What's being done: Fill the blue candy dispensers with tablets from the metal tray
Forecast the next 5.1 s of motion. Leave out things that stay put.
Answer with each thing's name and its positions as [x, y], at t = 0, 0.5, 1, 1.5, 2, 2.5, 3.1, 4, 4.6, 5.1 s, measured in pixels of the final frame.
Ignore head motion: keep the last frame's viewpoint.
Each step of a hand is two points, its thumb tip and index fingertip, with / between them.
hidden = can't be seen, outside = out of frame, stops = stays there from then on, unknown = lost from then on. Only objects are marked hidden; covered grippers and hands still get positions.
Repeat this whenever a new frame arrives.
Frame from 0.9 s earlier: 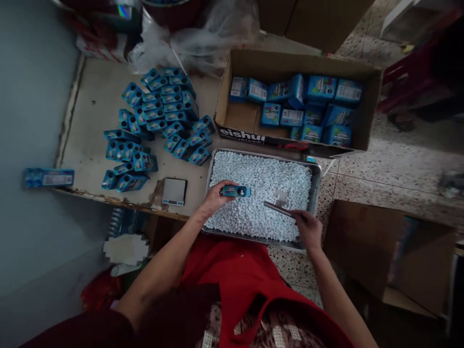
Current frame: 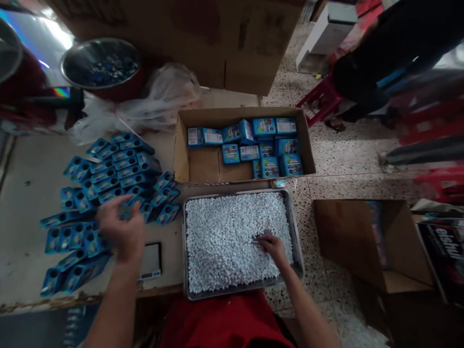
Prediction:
long narrow metal scoop: [260, 239] [260, 246] [272, 248] [259, 240] [282, 240] [243, 236] [247, 249] [251, 240] [249, 251] [247, 232]
blue candy dispenser: [231, 154] [230, 159] [220, 167] [227, 234] [216, 231] [206, 240] [223, 238] [215, 238] [224, 239] [166, 246]
left hand: [143, 202]/[136, 193] [234, 165]/[225, 149] [226, 180]/[221, 157] [222, 238]/[231, 231] [214, 240]/[215, 229] [201, 250]/[204, 239] [214, 245]/[222, 239] [207, 251]/[212, 240] [218, 249]/[223, 241] [166, 258]/[153, 252]
right hand: [260, 240]/[260, 240] [265, 245]/[263, 244] [291, 251]/[287, 247] [274, 240]/[270, 237] [298, 246]/[295, 243] [253, 236]/[252, 233] [262, 248]/[251, 246] [265, 241]/[262, 237] [266, 252]/[255, 250] unknown

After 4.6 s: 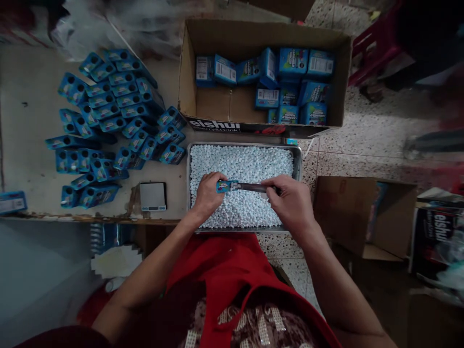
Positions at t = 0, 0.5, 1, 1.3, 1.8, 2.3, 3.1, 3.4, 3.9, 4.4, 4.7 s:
long narrow metal scoop: [252, 187] [251, 178] [250, 173] [247, 181] [268, 181] [245, 195] [253, 188] [253, 190] [253, 189] [240, 190] [239, 192]
blue candy dispenser: [226, 186] [168, 184] [142, 161] stops
blue candy dispenser: [225, 71] [225, 71] [225, 71] [228, 71] [201, 144] [214, 182] [227, 186] [231, 190] [214, 189] [209, 196] [216, 196]
left hand: [220, 189]/[226, 182] [169, 189]/[157, 182] [151, 133]/[140, 126] [236, 74]/[232, 61] [204, 138]/[200, 132] [213, 178]/[213, 178] [224, 193]/[226, 183] [229, 194]/[236, 185] [214, 196]/[215, 185] [210, 200]/[211, 189] [215, 201]/[219, 190]

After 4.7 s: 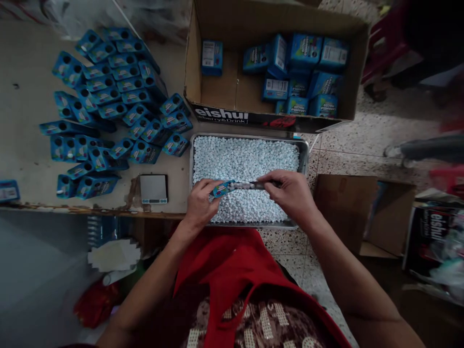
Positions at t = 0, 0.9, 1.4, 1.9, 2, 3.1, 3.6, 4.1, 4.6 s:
long narrow metal scoop: [249, 185] [249, 179] [257, 184] [252, 182] [250, 182] [280, 192] [281, 188] [274, 188] [292, 185]
blue candy dispenser: [221, 189] [212, 185] [227, 184] [213, 183] [210, 184] [206, 181] [175, 176] [161, 152] [161, 152]
left hand: [221, 194]/[225, 183] [212, 192]/[212, 179] [225, 190]/[228, 179] [213, 190]/[213, 178] [211, 190]/[210, 178] [207, 187]/[204, 176] [180, 183]/[169, 173] [172, 161]/[143, 149] [279, 104]/[285, 83]
right hand: [265, 183]/[256, 182] [263, 179]/[261, 177] [278, 186]/[267, 182] [258, 183]/[257, 183] [260, 182]/[259, 182] [293, 196]/[292, 194] [295, 193]/[295, 191] [287, 193]/[286, 191] [308, 194]/[304, 192]

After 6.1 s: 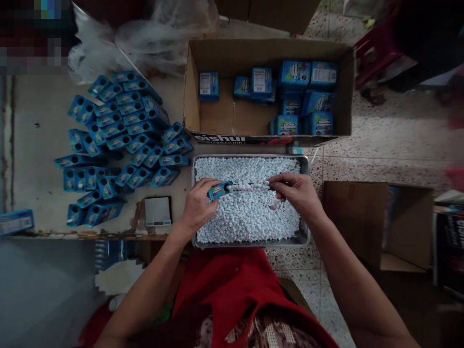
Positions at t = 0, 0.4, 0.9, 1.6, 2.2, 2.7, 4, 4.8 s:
long narrow metal scoop: [252, 186] [254, 201] [263, 203] [247, 205] [289, 202] [245, 194] [253, 206] [247, 217]
blue candy dispenser: [219, 190] [228, 200] [209, 212] [219, 209] [228, 207] [205, 209] [208, 213] [222, 208]
left hand: [215, 198]/[224, 184] [225, 205]/[232, 194] [206, 219]/[210, 206] [215, 217]/[222, 205] [218, 212]/[226, 201] [200, 217]/[205, 204] [206, 221]/[209, 208] [218, 216]/[222, 206]
right hand: [268, 183]/[266, 182] [271, 201]/[260, 200] [270, 204]/[269, 203] [266, 202]/[262, 201] [302, 204]/[301, 202] [258, 195]/[256, 192] [262, 205]/[262, 204] [266, 218]/[255, 215]

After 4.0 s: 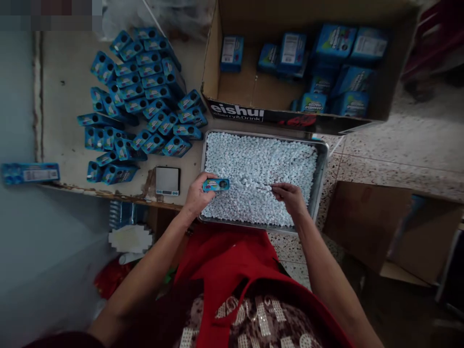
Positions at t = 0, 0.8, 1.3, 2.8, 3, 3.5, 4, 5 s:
long narrow metal scoop: [261, 187] [256, 188] [296, 197] [266, 191] [276, 189] [269, 181] [256, 180] [272, 191]
blue candy dispenser: [216, 185] [230, 182] [193, 175] [193, 148] stops
blue candy dispenser: [232, 53] [232, 53] [232, 53] [240, 90] [244, 53] [240, 174] [246, 176] [236, 179]
left hand: [213, 192]/[217, 181] [225, 190]/[230, 179] [195, 182]/[191, 172] [251, 94]/[245, 80] [249, 72]/[242, 47] [244, 178]/[244, 168] [241, 181]/[250, 168] [234, 185]/[246, 175]
right hand: [271, 187]/[270, 186] [277, 190]/[265, 187] [316, 205]/[315, 201] [280, 195]/[276, 195] [292, 194]/[286, 193] [295, 186]/[290, 184] [270, 184]/[262, 183] [286, 192]/[283, 192]

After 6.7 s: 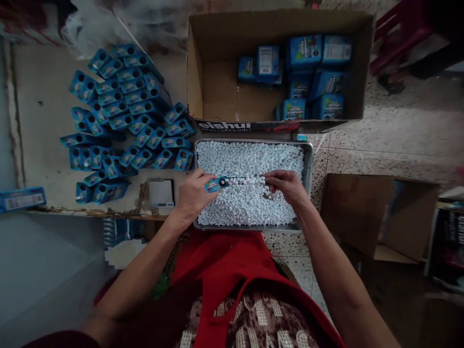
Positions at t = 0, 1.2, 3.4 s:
long narrow metal scoop: [249, 180] [261, 187] [249, 181]
blue candy dispenser: [216, 184] [222, 181] [170, 146]
left hand: [215, 188]/[216, 179] [223, 185]/[224, 175] [182, 133]/[176, 127]
right hand: [266, 179]/[263, 177] [262, 187]/[262, 187] [249, 177]/[249, 180]

